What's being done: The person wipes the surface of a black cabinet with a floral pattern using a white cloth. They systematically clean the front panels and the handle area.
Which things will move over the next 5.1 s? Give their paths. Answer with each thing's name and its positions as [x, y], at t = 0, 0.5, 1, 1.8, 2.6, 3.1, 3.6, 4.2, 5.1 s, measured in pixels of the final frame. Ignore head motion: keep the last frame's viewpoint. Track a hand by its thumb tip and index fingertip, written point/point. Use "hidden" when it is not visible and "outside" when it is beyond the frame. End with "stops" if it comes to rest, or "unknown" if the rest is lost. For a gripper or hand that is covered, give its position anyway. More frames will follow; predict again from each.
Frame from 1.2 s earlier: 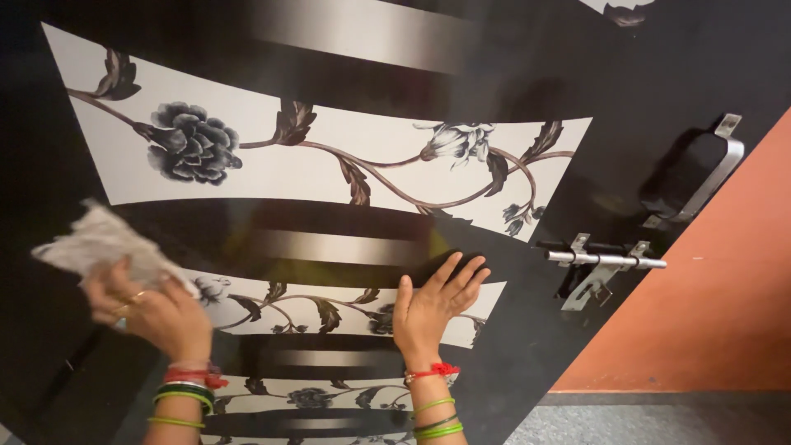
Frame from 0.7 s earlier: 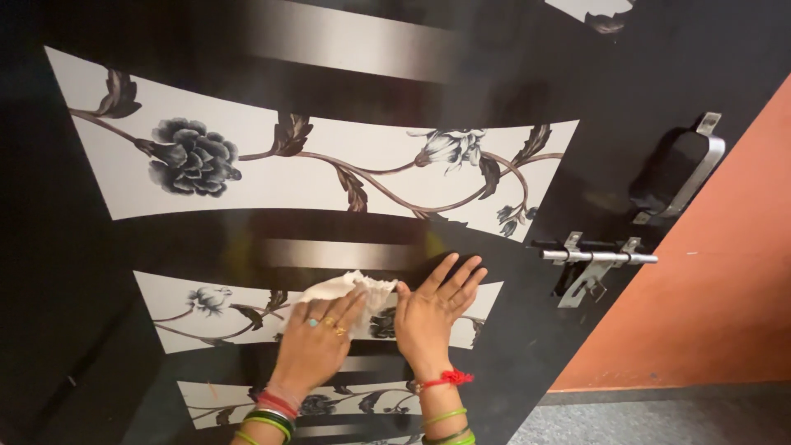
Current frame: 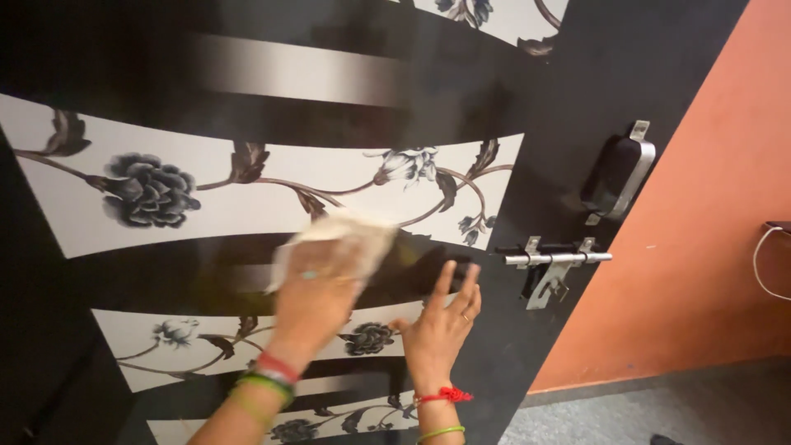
white cloth: [336, 247] [306, 239] [463, 243] [415, 200] [301, 167] [124, 267] [182, 305] [165, 121] [343, 144]
left hand: [351, 285]/[356, 245] [330, 274]/[339, 238] [446, 277]/[473, 248] [410, 242]/[439, 214] [310, 215]/[326, 169] [116, 288]/[169, 262] [178, 336]/[220, 305] [195, 175]/[194, 112] [344, 207]/[366, 164]
right hand: [392, 322]/[449, 262] [385, 317]/[474, 267] [462, 291]/[491, 269] [464, 279]/[487, 263] [430, 277]/[473, 261] [378, 301]/[463, 263] [381, 306]/[465, 266] [384, 303]/[468, 262] [388, 300]/[474, 262]

